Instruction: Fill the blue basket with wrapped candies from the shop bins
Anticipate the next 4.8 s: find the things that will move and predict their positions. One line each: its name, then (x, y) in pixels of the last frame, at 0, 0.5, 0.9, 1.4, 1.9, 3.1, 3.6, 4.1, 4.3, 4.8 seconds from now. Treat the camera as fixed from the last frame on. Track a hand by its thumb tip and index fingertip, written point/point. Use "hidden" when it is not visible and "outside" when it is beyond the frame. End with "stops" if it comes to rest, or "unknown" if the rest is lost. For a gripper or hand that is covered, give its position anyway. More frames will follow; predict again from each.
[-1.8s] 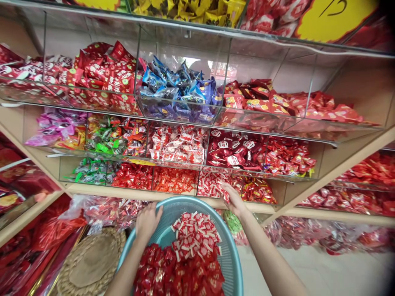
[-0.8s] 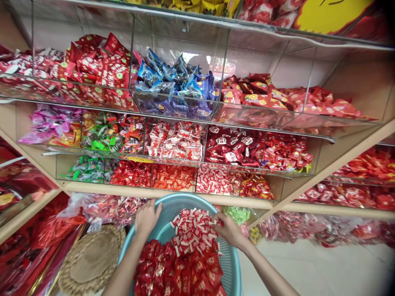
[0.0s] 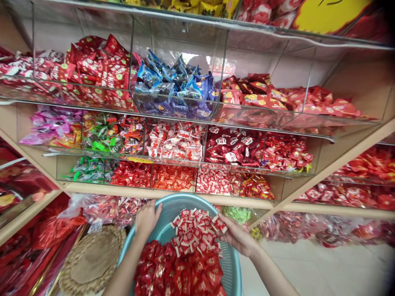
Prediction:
handful of red-and-white wrapped candies: hidden hidden hidden hidden hidden hidden hidden hidden (214, 184) (220, 193)
right hand: (219, 216)/(216, 219) (213, 234)/(214, 235) (223, 218)/(219, 207) (214, 224)/(211, 216) (211, 187)/(214, 186) unknown

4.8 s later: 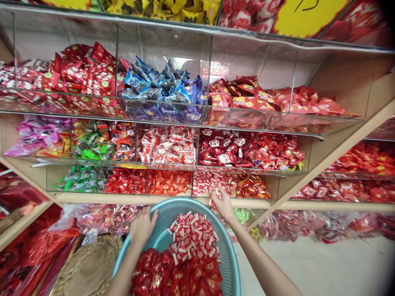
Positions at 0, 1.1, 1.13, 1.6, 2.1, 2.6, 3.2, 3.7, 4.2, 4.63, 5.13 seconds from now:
handful of red-and-white wrapped candies: (216, 196) (217, 236) (217, 236) (221, 235) (218, 249) (217, 248) (216, 240) (217, 236) (216, 236) hidden hidden
right hand: (212, 193)/(212, 193) (214, 238)/(211, 233) (214, 238)/(211, 233) (222, 234)/(216, 230) (226, 257)/(217, 248) (223, 250)/(218, 251) (220, 238)/(216, 238) (217, 237)/(216, 235) (218, 235)/(215, 233) (219, 197)/(218, 192) (211, 173)/(215, 172)

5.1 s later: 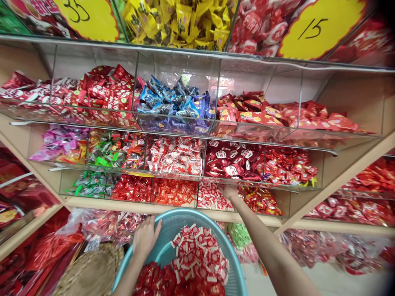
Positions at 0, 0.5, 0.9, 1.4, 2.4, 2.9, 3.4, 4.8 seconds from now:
right hand: (217, 184)/(221, 183) (213, 187)/(219, 182) (215, 189)/(222, 181) (215, 200)/(217, 189) (208, 200)/(221, 191) (213, 202)/(220, 191) (209, 205)/(215, 190) (228, 181)/(229, 182)

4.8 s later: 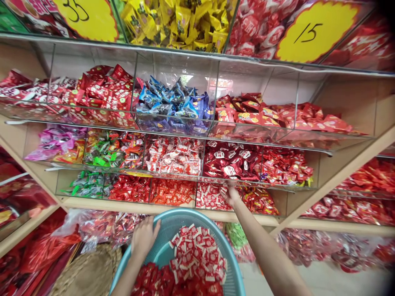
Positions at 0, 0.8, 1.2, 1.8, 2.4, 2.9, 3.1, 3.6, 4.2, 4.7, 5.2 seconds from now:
handful of red-and-white wrapped candies: (225, 193) (223, 194) (222, 194) (224, 198) (223, 240) (218, 247) (218, 248) (225, 245) hidden hidden hidden
right hand: (226, 181)/(227, 182) (226, 183)/(224, 182) (225, 185)/(223, 183) (222, 191)/(224, 189) (217, 245)/(218, 239) (211, 251)/(210, 246) (213, 247)/(212, 247) (219, 242)/(217, 242) (213, 252)/(212, 255) (207, 261)/(204, 265) (207, 261)/(206, 259)

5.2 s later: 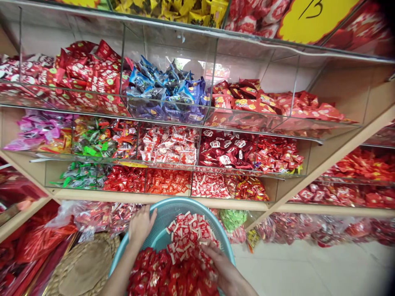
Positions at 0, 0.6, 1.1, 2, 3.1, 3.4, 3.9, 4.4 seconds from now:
right hand: (201, 243)/(201, 242) (202, 229)/(204, 224) (194, 214)/(194, 208) (200, 211)/(200, 210) (198, 215)/(197, 209) (204, 208)/(200, 204) (206, 211)/(205, 212) (205, 211)/(204, 212)

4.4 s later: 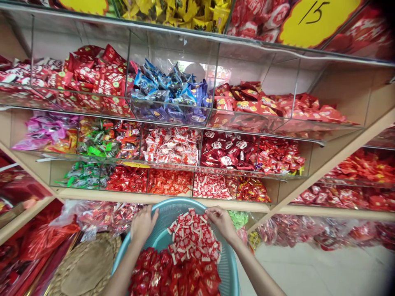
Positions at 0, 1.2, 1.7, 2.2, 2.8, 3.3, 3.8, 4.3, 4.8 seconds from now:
right hand: (206, 211)/(205, 213) (216, 191)/(222, 183) (210, 195)/(217, 186) (216, 190)/(218, 186) (219, 194)/(215, 182) (222, 189)/(217, 186) (224, 180)/(222, 177) (220, 179)/(221, 180) (220, 176)/(219, 178)

